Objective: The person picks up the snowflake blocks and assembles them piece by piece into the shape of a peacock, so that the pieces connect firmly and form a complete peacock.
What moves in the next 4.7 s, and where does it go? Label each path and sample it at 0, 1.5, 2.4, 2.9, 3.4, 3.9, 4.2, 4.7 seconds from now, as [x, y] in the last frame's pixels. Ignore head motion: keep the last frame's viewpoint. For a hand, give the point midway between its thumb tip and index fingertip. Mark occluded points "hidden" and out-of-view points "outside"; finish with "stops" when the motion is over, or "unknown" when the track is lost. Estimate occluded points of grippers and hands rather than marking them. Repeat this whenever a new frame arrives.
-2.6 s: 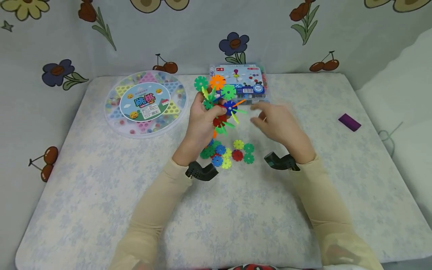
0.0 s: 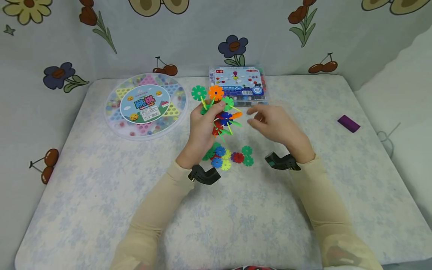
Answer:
multicolored snowflake block peacock: [218, 111] [225, 122] [222, 116] [222, 117] [225, 123] [224, 127] stops
red snowflake block: [238, 157] [245, 117] [242, 107] [244, 112] [246, 120] [246, 128] [245, 131] [245, 132]
blue snowflake block: [220, 151] [220, 151] [220, 151] [230, 147] [248, 112] [246, 119] [246, 119] [244, 123]
left hand: [222, 104] [233, 107] [223, 101] [227, 101] [235, 108] [235, 111] stops
right hand: [247, 122] [251, 118] [226, 154] [234, 148] [251, 116] [249, 121] [250, 121] [248, 126]

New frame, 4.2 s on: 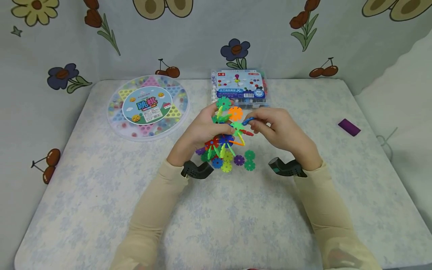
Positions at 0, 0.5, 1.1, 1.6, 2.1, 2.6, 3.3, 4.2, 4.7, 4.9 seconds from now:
multicolored snowflake block peacock: [227, 130] [227, 131] [226, 128] [226, 129] [220, 116] [221, 117] [231, 128] [228, 131] [229, 131] [225, 126]
red snowflake block: [248, 133] [247, 134] [249, 127] [249, 129] [238, 108] [240, 111] [250, 133] [246, 137] [247, 137] [243, 128]
blue snowflake block: [248, 121] [247, 125] [248, 118] [247, 120] [235, 103] [236, 105] [250, 124] [248, 128] [248, 128] [244, 120]
yellow snowflake block: [228, 158] [228, 158] [228, 158] [228, 158] [228, 157] [236, 149] [254, 114] [248, 116] [247, 116] [243, 113]
left hand: [237, 114] [238, 114] [237, 112] [236, 111] [221, 100] [222, 97] [237, 110] [237, 114] [238, 112] [233, 106]
right hand: [252, 123] [250, 128] [250, 121] [250, 119] [230, 158] [242, 148] [256, 116] [250, 120] [249, 118] [251, 121]

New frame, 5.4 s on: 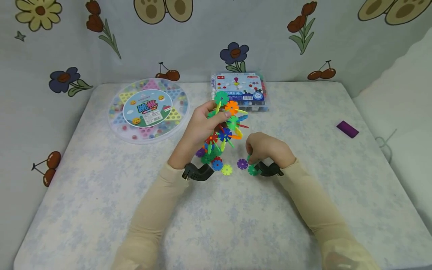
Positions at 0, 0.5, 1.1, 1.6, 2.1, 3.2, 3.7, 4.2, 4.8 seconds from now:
multicolored snowflake block peacock: [224, 125] [225, 126] [224, 126] [224, 127] [227, 131] [227, 134] [221, 120] [217, 115] [222, 129]
red snowflake block: [243, 126] [243, 129] [243, 128] [244, 130] [246, 136] [244, 143] [240, 120] [240, 126] [241, 134]
blue snowflake block: [242, 118] [243, 120] [243, 120] [243, 122] [246, 127] [246, 135] [239, 112] [239, 118] [241, 125]
yellow snowflake block: [242, 112] [243, 113] [243, 113] [243, 114] [247, 120] [249, 127] [237, 105] [231, 95] [240, 118]
green snowflake block: [250, 158] [249, 153] [250, 150] [253, 135] [258, 114] [249, 117] [236, 97] [237, 102] [239, 109]
purple snowflake block: [242, 164] [242, 164] [242, 164] [242, 164] [242, 164] [242, 164] [242, 164] [241, 162] [250, 127]
left hand: [231, 110] [232, 109] [232, 109] [230, 108] [234, 116] [237, 118] [225, 103] [216, 98] [226, 110]
right hand: [255, 161] [255, 158] [255, 155] [257, 134] [261, 114] [252, 119] [247, 154] [246, 166] [253, 131]

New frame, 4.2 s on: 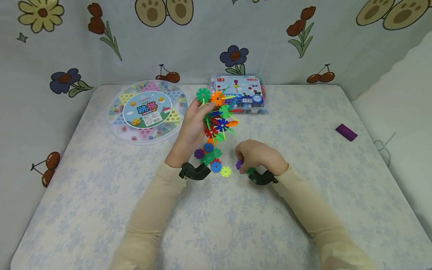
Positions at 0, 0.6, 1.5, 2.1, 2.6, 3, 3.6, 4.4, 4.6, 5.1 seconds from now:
multicolored snowflake block peacock: [217, 117] [221, 131] [222, 145] [221, 146] [220, 146] [221, 147] [215, 122] [225, 137] [228, 149] [226, 151]
red snowflake block: [239, 128] [239, 136] [235, 158] [234, 159] [233, 158] [233, 159] [234, 117] [238, 149] [237, 162] [236, 163]
blue snowflake block: [238, 120] [239, 128] [239, 150] [238, 152] [237, 151] [237, 153] [240, 148] [242, 141] [242, 157] [240, 156]
yellow snowflake block: [229, 97] [239, 121] [242, 144] [240, 145] [239, 144] [240, 147] hidden hidden hidden hidden
green snowflake block: [236, 105] [238, 112] [246, 137] [245, 138] [244, 137] [245, 140] [246, 135] [248, 128] [251, 145] [249, 146]
purple snowflake block: [240, 164] [249, 129] [243, 130] [242, 131] [243, 129] [241, 132] [225, 101] [244, 119] [251, 137] [247, 137]
yellow snowflake block: [226, 172] [226, 172] [226, 172] [226, 172] [226, 172] [226, 172] [226, 172] [248, 132] [253, 118] [246, 125]
left hand: [216, 100] [226, 113] [232, 132] [230, 133] [229, 133] [230, 134] [215, 104] [229, 118] [234, 131] [234, 134]
right hand: [245, 168] [252, 133] [247, 131] [246, 132] [249, 129] [246, 133] [243, 134] [253, 134] [257, 121] [251, 127]

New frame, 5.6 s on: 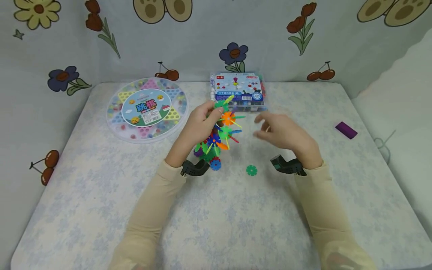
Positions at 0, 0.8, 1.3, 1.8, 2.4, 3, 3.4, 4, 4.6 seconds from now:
multicolored snowflake block peacock: [219, 130] [220, 127] [219, 131] [224, 144] [223, 145] [223, 147] [231, 126] [238, 109] [243, 107]
red snowflake block: [234, 140] [235, 133] [235, 137] [236, 156] [235, 158] [233, 161] hidden hidden hidden
blue snowflake block: [236, 131] [236, 124] [236, 130] [239, 150] [238, 151] [237, 155] hidden hidden hidden
green snowflake block: [240, 118] hidden hidden [247, 137] [246, 138] [245, 145] hidden hidden hidden
purple snowflake block: hidden hidden hidden [245, 128] [243, 131] hidden hidden hidden [223, 98]
yellow snowflake block: [229, 99] [222, 94] [226, 97] [240, 116] [240, 116] [242, 121] [219, 96] [206, 100] [215, 101]
green snowflake block: [252, 170] [239, 149] [243, 147] [246, 119] [243, 123] [240, 127] hidden hidden hidden
left hand: [224, 114] [222, 105] [225, 109] [230, 126] [231, 128] [234, 128] [222, 110] [219, 103] [226, 110]
right hand: [254, 139] [241, 152] [248, 147] [252, 120] [249, 124] [248, 129] [254, 106] [253, 108] [259, 104]

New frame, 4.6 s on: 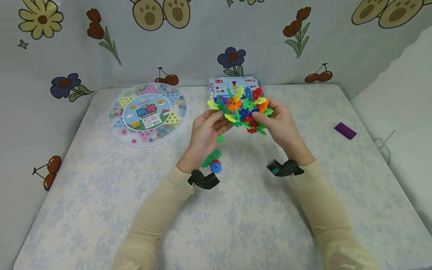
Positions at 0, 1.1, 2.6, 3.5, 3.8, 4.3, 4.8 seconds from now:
multicolored snowflake block peacock: [240, 110] [243, 105] [245, 124] [248, 126] stops
purple snowflake block: [221, 100] [223, 96] hidden [233, 122] stops
left hand: [224, 113] [228, 109] [231, 118] [231, 112] [222, 111] [211, 148] [211, 148]
right hand: [256, 106] [261, 103] [256, 119] [270, 114] [275, 110] [226, 143] [220, 156]

